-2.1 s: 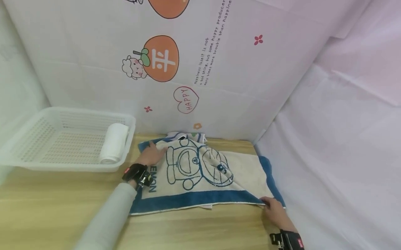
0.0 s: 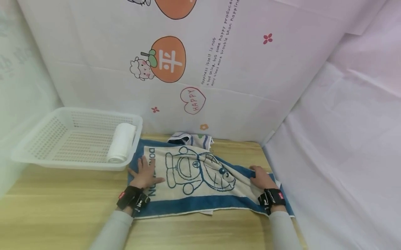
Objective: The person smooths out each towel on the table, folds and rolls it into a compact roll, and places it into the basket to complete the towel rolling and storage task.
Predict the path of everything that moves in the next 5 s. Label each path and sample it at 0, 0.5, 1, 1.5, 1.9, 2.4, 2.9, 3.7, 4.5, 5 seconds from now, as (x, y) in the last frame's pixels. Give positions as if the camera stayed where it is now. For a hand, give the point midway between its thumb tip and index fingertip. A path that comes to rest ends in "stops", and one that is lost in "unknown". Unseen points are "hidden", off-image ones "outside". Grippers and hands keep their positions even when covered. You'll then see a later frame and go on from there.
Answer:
left hand: (162, 169) (162, 169) (164, 166) (175, 147) (175, 155) (171, 143) (163, 145) (162, 178) (148, 192) (146, 209)
right hand: (254, 172) (264, 156) (243, 157) (222, 150) (218, 158) (223, 145) (238, 153) (249, 170) (253, 174) (273, 199)

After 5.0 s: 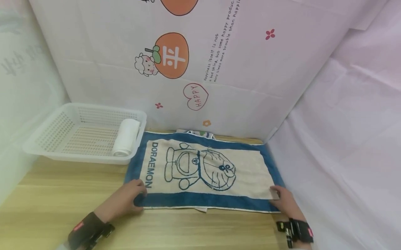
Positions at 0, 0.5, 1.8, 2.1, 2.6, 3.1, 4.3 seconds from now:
left hand: (149, 202) (141, 200) (137, 155) (145, 136) (151, 133) (156, 160) (154, 175)
right hand: (274, 195) (281, 206) (303, 182) (294, 162) (277, 162) (266, 177) (286, 184)

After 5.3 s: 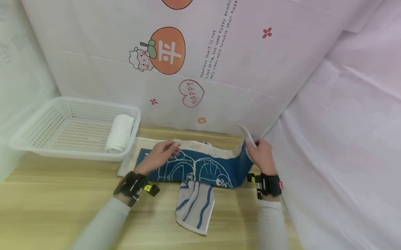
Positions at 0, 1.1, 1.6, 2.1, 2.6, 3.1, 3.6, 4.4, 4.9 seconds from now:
blue and cream Doraemon towel: (199, 165) (187, 164) (182, 160) (176, 163) (178, 163) (180, 164) (183, 161) stops
left hand: (183, 145) (185, 152) (168, 142) (150, 145) (146, 151) (156, 148) (153, 143) (148, 153) (149, 144)
right hand: (253, 146) (212, 163) (221, 155) (216, 159) (220, 153) (216, 152) (217, 145) (216, 156) (217, 161)

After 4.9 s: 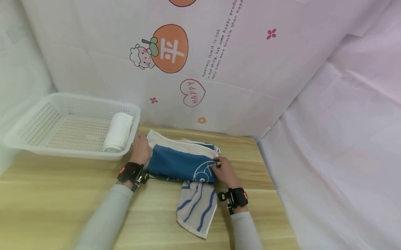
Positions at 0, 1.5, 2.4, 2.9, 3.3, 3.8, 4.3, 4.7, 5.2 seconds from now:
blue and cream Doraemon towel: (182, 159) (163, 172) (163, 169) (161, 167) (159, 166) (161, 166) (162, 165) (161, 166) (163, 171)
white towel with blue wavy stripes: (197, 205) (197, 205) (222, 173) (242, 169) (243, 175) stops
left hand: (149, 143) (152, 160) (169, 183) (162, 181) (164, 190) (162, 199) (161, 190) (161, 185) (159, 186)
right hand: (217, 162) (188, 191) (225, 173) (240, 169) (182, 186) (186, 189) (182, 186) (176, 189) (177, 186)

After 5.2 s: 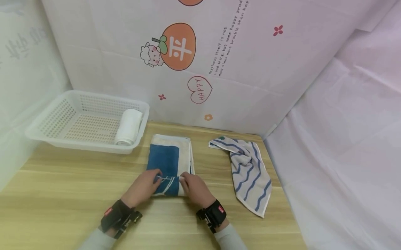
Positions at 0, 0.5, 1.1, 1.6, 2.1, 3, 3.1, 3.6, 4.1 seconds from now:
blue and cream Doraemon towel: (170, 165) (172, 165) (170, 167) (169, 164) (168, 171) (167, 175) (168, 174) (172, 170) (171, 166)
left hand: (166, 179) (166, 176) (168, 180) (169, 172) (170, 178) (171, 167) (171, 165) (174, 169) (174, 159)
right hand: (183, 179) (175, 188) (175, 178) (176, 176) (176, 174) (175, 169) (175, 170) (177, 174) (177, 167)

